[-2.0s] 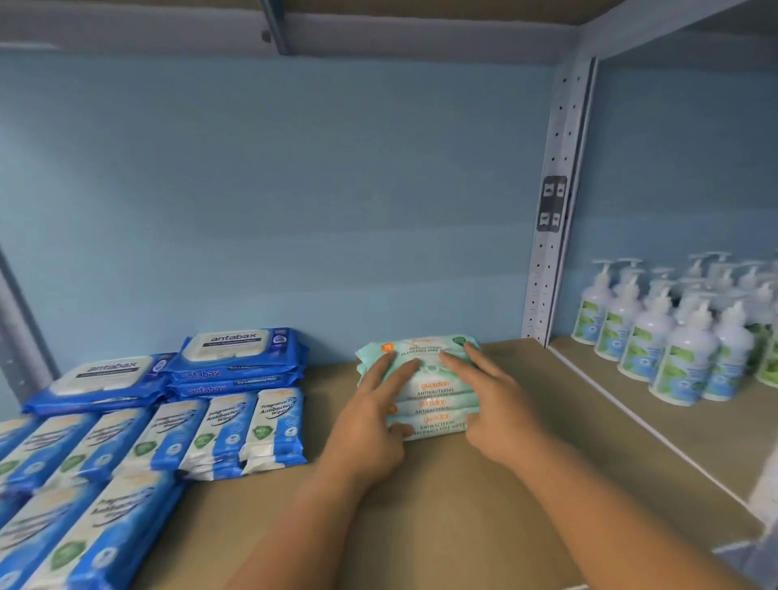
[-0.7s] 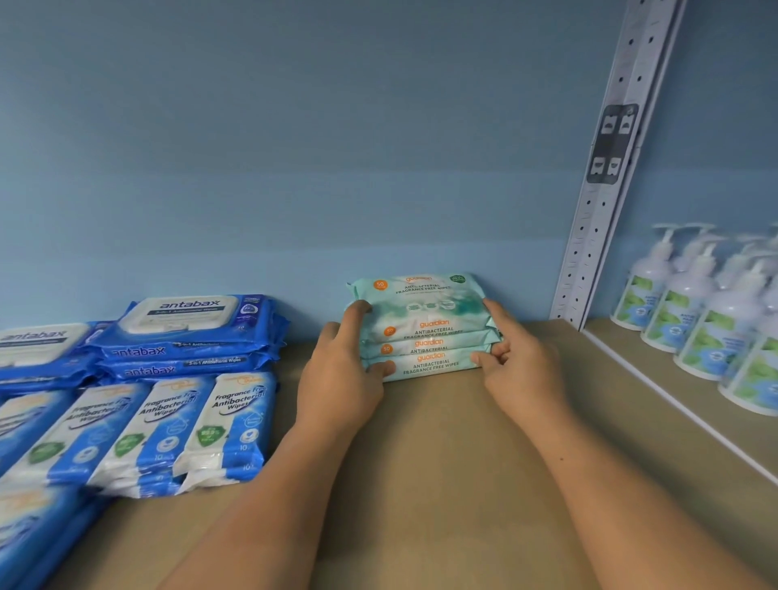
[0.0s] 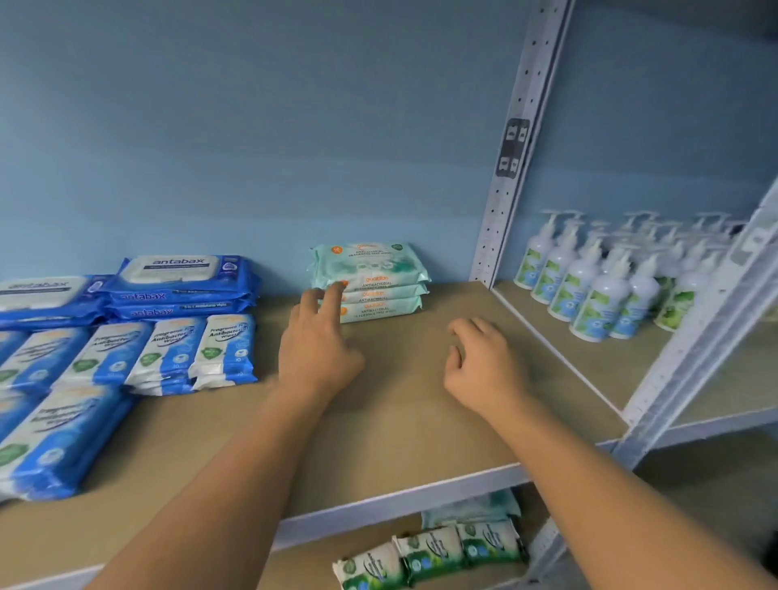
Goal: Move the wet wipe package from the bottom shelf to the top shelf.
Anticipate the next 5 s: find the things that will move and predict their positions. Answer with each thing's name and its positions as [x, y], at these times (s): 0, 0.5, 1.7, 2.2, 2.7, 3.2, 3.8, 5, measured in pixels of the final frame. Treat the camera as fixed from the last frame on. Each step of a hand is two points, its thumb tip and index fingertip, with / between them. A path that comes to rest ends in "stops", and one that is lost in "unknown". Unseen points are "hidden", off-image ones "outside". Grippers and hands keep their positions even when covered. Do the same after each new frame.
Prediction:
stack of two mint wipe packs: [472, 509] [472, 509] [467, 489] [461, 489] [461, 497] outside [496, 438] [450, 388]
left hand: [348, 343]/[340, 286] [479, 575]/[509, 558] [437, 487]/[428, 490] [443, 490]/[425, 483] [438, 500]/[426, 488] outside/[476, 563] [437, 433]/[415, 389] [424, 435]/[438, 374]
right hand: [460, 354]/[455, 340] [602, 543]/[613, 547] [487, 485]/[497, 467] [481, 497]/[492, 483] [475, 500]/[493, 474] [576, 587]/[579, 544] [568, 442]/[614, 353] [521, 473]/[485, 389]

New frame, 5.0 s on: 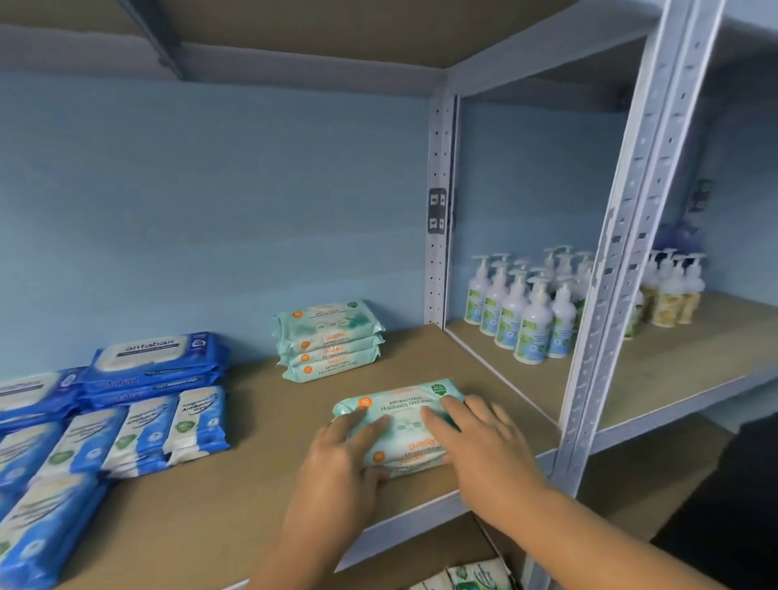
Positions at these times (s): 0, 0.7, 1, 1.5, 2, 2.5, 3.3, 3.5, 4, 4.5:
stack of two mint wipe packs: [402, 425] [427, 343] [409, 333] [413, 329] stops
left hand: [384, 471]/[389, 414] [418, 363]/[411, 329] [393, 358]/[388, 337] [394, 344]/[396, 341] [389, 346]/[391, 335] [391, 354]/[389, 324] outside outside outside outside
right hand: [473, 492]/[434, 421] [455, 350]/[440, 328] [446, 351]/[425, 321] [441, 342]/[445, 326] [443, 339]/[439, 326] [447, 359]/[436, 346] outside outside outside outside

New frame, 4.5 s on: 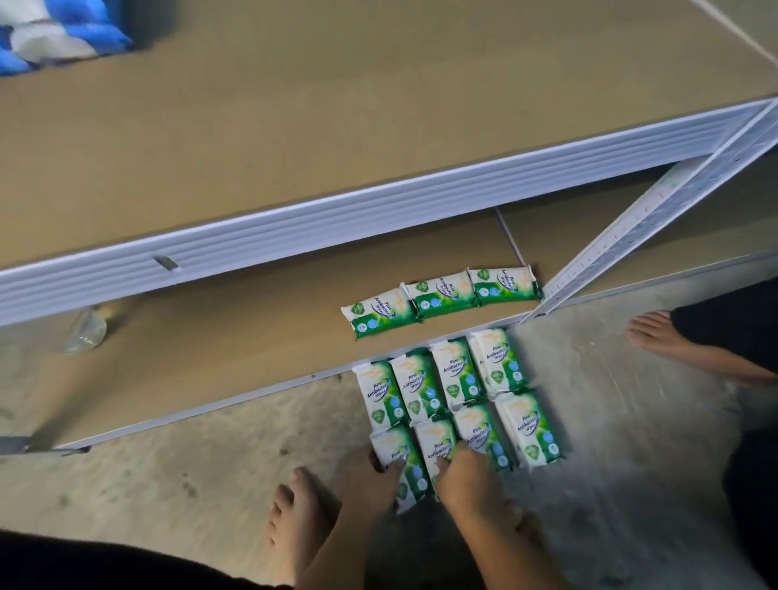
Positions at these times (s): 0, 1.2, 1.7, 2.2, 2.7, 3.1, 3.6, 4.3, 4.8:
pair of green-white wipe packs: [402, 464] [382, 445] [270, 207] [284, 100] [282, 112] [279, 96] [259, 2] outside outside
pair of green-white wipe packs: [438, 448] [455, 434] [503, 132] [375, 44] [373, 63] [370, 59] outside outside outside
left hand: [404, 462]/[397, 461] [381, 466]/[361, 435] [190, 154]/outside [230, 1]/outside [216, 3]/outside [267, 134]/[258, 21] [246, 38]/outside [229, 5]/outside [221, 54]/outside
right hand: [440, 454]/[450, 458] [447, 457]/[464, 444] [452, 85]/[530, 42] outside [367, 27]/outside [407, 128]/[375, 76] [361, 40]/[338, 5] [343, 12]/outside [471, 51]/outside

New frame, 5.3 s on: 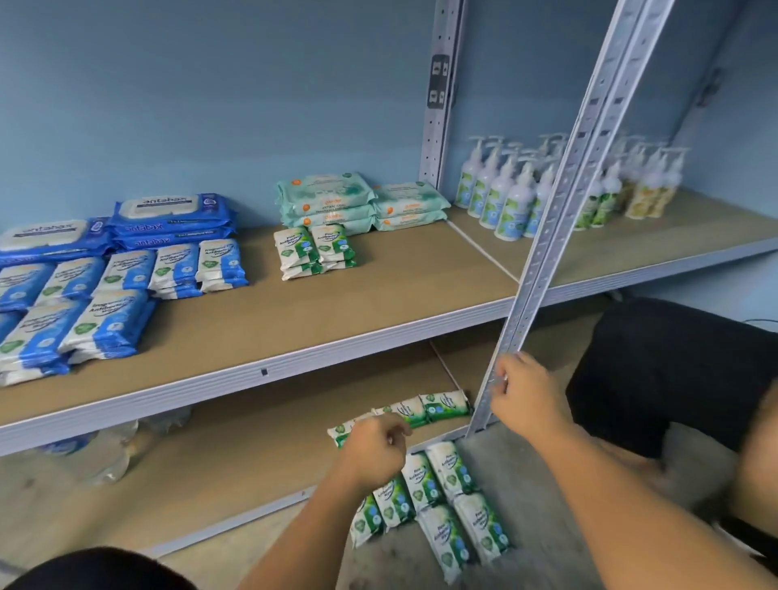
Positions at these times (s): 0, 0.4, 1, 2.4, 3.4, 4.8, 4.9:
pair of green-white wipe packs: [446, 541] [446, 541] [448, 530] [399, 464] [325, 302] [356, 290] [374, 286]
pair of green-white wipe packs: [481, 526] [481, 526] [478, 514] [445, 453] [360, 293] [390, 281] [407, 278]
left hand: [394, 436]/[411, 437] [406, 527]/[412, 526] [441, 521]/[439, 536] [405, 455]/[374, 429] [317, 279]/[303, 268] [356, 314]/[359, 283] [374, 308]/[377, 283]
right hand: [505, 386]/[503, 382] [518, 492]/[510, 489] [479, 518]/[481, 507] [438, 456]/[448, 435] [363, 277]/[376, 253] [410, 308]/[385, 291] [425, 306]/[402, 287]

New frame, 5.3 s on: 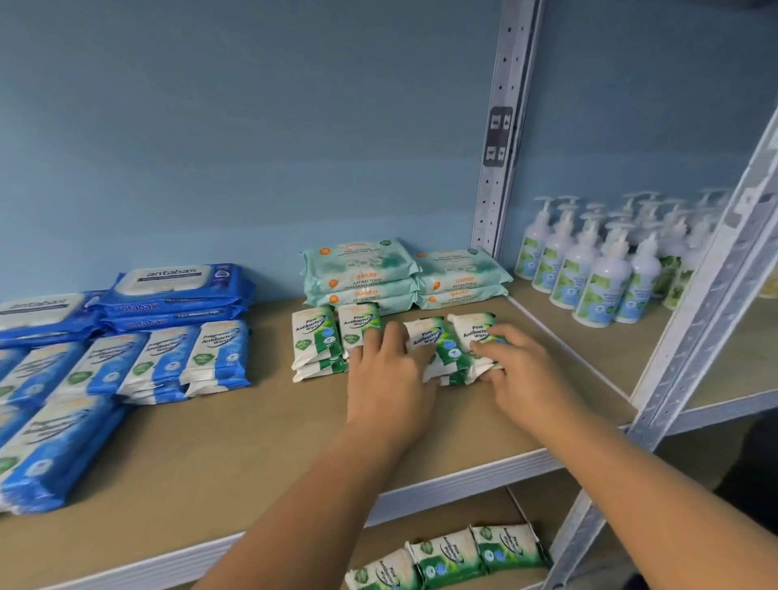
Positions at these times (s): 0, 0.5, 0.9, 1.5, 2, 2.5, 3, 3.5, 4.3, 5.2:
pair of green-white wipe packs: [435, 348] [409, 324] stops
pair of green-white wipe packs: [478, 342] [446, 318] stops
pair of green-white wipe packs: hidden hidden hidden hidden outside outside outside outside outside [423, 587]
pair of green-white wipe packs: hidden hidden hidden hidden outside outside outside outside outside [495, 569]
left hand: [435, 379]/[429, 348] [406, 356]/[402, 327] [405, 357]/[411, 324] [410, 341]/[414, 312] [419, 362]/[417, 318] [452, 563]/[462, 532] outside outside outside outside/[398, 559]
right hand: [492, 376]/[474, 352] [462, 350]/[438, 319] [469, 339]/[450, 318] [460, 340]/[449, 315] [481, 341]/[472, 295] [562, 499]/[565, 477] outside outside outside outside/[497, 533]

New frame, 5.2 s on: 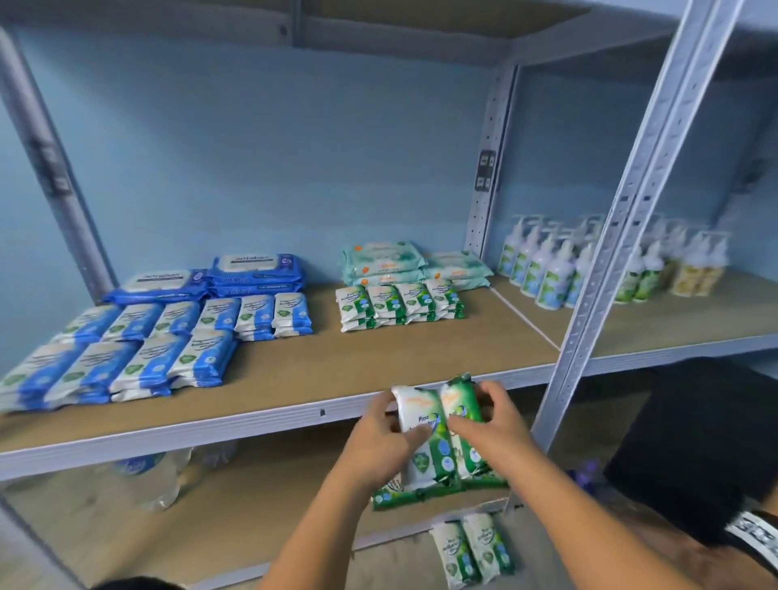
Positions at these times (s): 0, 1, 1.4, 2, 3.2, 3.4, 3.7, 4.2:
pair of green-white wipe packs: [424, 435] [359, 363] [358, 357] [371, 353] [486, 318] [479, 309] [473, 298] [473, 295]
pair of green-white wipe packs: [466, 423] [400, 354] [397, 350] [404, 348] [523, 322] [520, 322] [512, 317] [499, 298]
left hand: [431, 428]/[414, 399] [355, 337]/[328, 317] [364, 335]/[348, 304] [369, 370]/[382, 337] [483, 337]/[493, 317] [484, 318]/[487, 301] [478, 309]/[479, 292] [481, 306]/[474, 292]
right hand: [448, 420]/[466, 393] [395, 333]/[407, 314] [393, 335]/[394, 331] [406, 364]/[393, 350] [520, 351]/[512, 328] [518, 348]/[511, 329] [517, 340]/[511, 324] [507, 320]/[497, 300]

